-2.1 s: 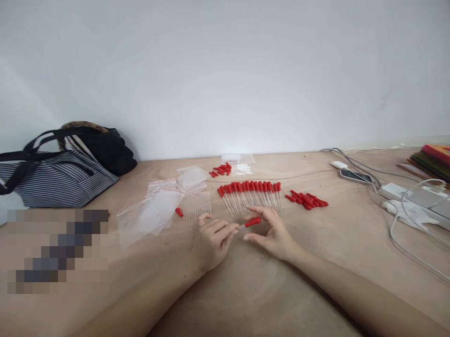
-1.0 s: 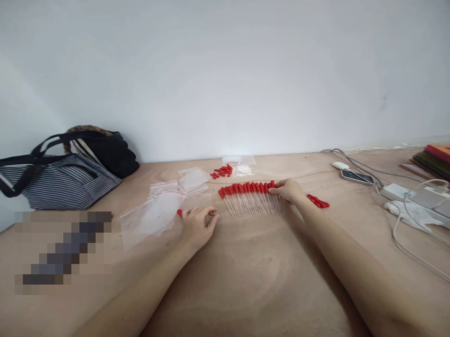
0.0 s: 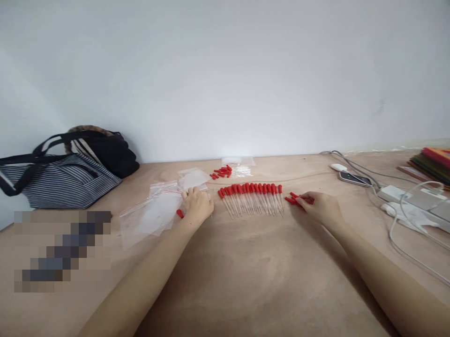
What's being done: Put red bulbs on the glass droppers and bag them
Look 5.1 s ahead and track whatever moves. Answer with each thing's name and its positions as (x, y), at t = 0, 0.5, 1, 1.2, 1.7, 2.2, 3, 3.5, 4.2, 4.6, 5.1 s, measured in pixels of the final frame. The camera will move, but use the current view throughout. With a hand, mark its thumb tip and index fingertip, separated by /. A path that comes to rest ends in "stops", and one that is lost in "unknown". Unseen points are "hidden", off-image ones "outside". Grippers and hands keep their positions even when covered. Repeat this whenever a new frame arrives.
clear glass dropper tube: hidden hidden (219, 210) (232, 231) (230, 230) (231, 233) (231, 235) (232, 234) (232, 227) (226, 220) (225, 205)
red rubber bulb: hidden hidden (290, 196) (271, 209) (245, 228) (245, 232) (246, 235) (246, 233) (243, 219) (228, 197) (223, 191)
left hand: (213, 199)/(206, 201) (214, 198)/(208, 202) (222, 208)/(219, 211) (227, 230)/(230, 233) (225, 229)/(229, 232) (224, 229)/(232, 233) (228, 233)/(233, 235) (231, 234)/(236, 237) (230, 229)/(236, 232) (230, 210)/(231, 217) (230, 199)/(227, 207)
right hand: (299, 199)/(299, 199) (291, 198)/(294, 199) (290, 197)/(291, 197) (273, 211)/(270, 209) (246, 230)/(244, 231) (245, 235)/(241, 236) (242, 240)/(241, 240) (241, 239)/(240, 237) (245, 227)/(245, 217) (251, 212)/(251, 207) (286, 207)/(290, 209)

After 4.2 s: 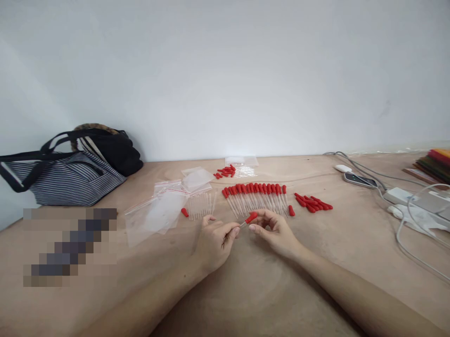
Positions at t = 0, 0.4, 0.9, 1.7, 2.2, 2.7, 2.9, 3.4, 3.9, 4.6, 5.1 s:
clear glass dropper tube: (240, 226) (233, 219) (230, 204) (226, 210) stops
red rubber bulb: (252, 218) (236, 196) (229, 190) (219, 196) stops
clear glass dropper tube: hidden hidden hidden hidden (210, 191) (241, 235) (240, 236) (242, 242) (242, 242) (244, 238) (243, 232)
red rubber bulb: (291, 211) (291, 211) (293, 209) (293, 207) (285, 204) (257, 233) (256, 236) (258, 241) (259, 240) (259, 238) (257, 231)
left hand: (235, 228)/(241, 231) (234, 209)/(235, 216) (234, 198)/(231, 206) (217, 200)/(213, 200) (209, 195)/(210, 201) (229, 236)/(236, 236) (229, 236)/(237, 236) (231, 239)/(241, 241) (233, 241)/(241, 242) (237, 240)/(243, 242) (239, 233)/(238, 237)
right hand: (251, 226)/(251, 217) (256, 212)/(256, 207) (291, 207)/(294, 210) (294, 209)/(293, 207) (283, 207)/(282, 208) (256, 236)/(250, 235) (255, 239)/(249, 239) (255, 244)/(253, 245) (254, 246)/(254, 245) (251, 247)/(246, 238) (255, 237)/(251, 227)

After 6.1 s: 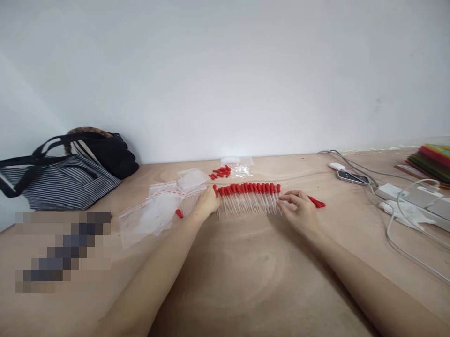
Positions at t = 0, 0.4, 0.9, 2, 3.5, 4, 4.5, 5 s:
red rubber bulb: hidden hidden hidden (300, 195) (245, 232) (246, 236) (247, 234) (248, 231)
left hand: (218, 199)/(215, 192) (217, 197)/(214, 198) (214, 194)/(215, 200) (208, 200)/(203, 202) (218, 229)/(227, 230) (221, 233)/(230, 233) (225, 234)/(232, 234) (227, 234)/(232, 233)
right hand: (281, 202)/(279, 200) (304, 193)/(304, 194) (302, 197)/(299, 197) (298, 196)/(298, 196) (240, 236)/(238, 235) (240, 239)/(241, 239) (241, 238)/(244, 240) (244, 236)/(240, 235)

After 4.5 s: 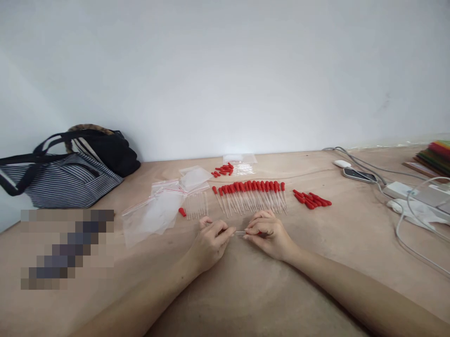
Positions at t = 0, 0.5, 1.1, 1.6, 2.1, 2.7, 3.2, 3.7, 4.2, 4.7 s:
clear glass dropper tube: (238, 233) (238, 231) (239, 231) (240, 231) (239, 228) (210, 192) (218, 192) (245, 225) (227, 207) (215, 202)
red rubber bulb: (252, 233) (253, 230) (256, 230) (255, 230) (253, 222) (214, 186) (223, 183) (259, 225) (237, 197) (212, 191)
left hand: (230, 233)/(236, 232) (231, 232)/(236, 232) (231, 234)/(238, 233) (233, 233)/(239, 232) (233, 230)/(237, 231) (213, 197)/(213, 206) (218, 195)/(217, 201) (241, 226)/(240, 231) (224, 210)/(226, 215) (215, 201)/(215, 207)
right hand: (245, 237)/(248, 239) (249, 235)/(244, 234) (247, 233)/(245, 237) (249, 234)/(244, 232) (252, 233)/(249, 207) (274, 208)/(273, 199) (273, 207)/(271, 201) (254, 226)/(249, 226) (256, 225)/(259, 195) (271, 208)/(271, 197)

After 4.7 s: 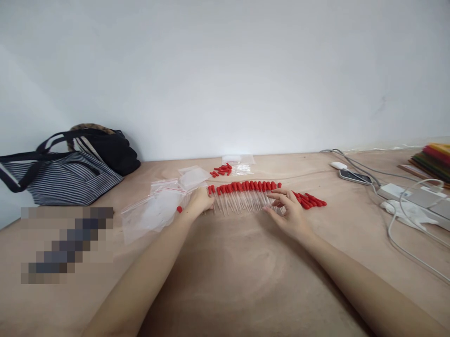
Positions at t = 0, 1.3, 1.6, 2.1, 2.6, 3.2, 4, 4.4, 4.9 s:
clear glass dropper tube: hidden hidden hidden (225, 209) (233, 224) (235, 228) (237, 229) stops
red rubber bulb: hidden hidden (308, 193) (300, 196) (259, 215) (250, 228) stops
left hand: (213, 200)/(212, 206) (207, 200)/(203, 202) (208, 197)/(203, 201) (221, 208)/(222, 213) (224, 223)/(231, 225) (221, 226)/(234, 227) (229, 229)/(236, 230) (231, 231)/(238, 232) (232, 232)/(238, 233)
right hand: (267, 207)/(267, 197) (302, 192)/(305, 193) (304, 195)/(307, 198) (293, 198)/(298, 200) (262, 217)/(258, 211) (249, 232)/(245, 231) (247, 232)/(245, 231) stops

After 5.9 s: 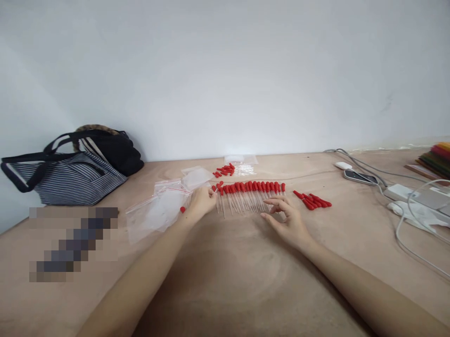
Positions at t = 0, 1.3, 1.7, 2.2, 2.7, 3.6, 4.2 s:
clear glass dropper tube: (212, 192) (216, 203) (216, 203) hidden hidden hidden hidden
clear glass dropper tube: hidden hidden hidden (216, 189) (238, 233) stops
red rubber bulb: hidden hidden hidden (310, 200) (281, 200) (254, 231) (255, 232)
left hand: (214, 195)/(215, 201) (205, 198)/(201, 199) (208, 197)/(205, 199) (211, 193)/(212, 195) (232, 229)/(237, 233) (229, 229)/(239, 232) (234, 232)/(239, 234)
right hand: (265, 214)/(264, 204) (282, 202)/(281, 201) (309, 196)/(312, 197) (303, 202)/(308, 207) (283, 204)/(283, 206) (252, 234)/(248, 238) (252, 236)/(249, 238)

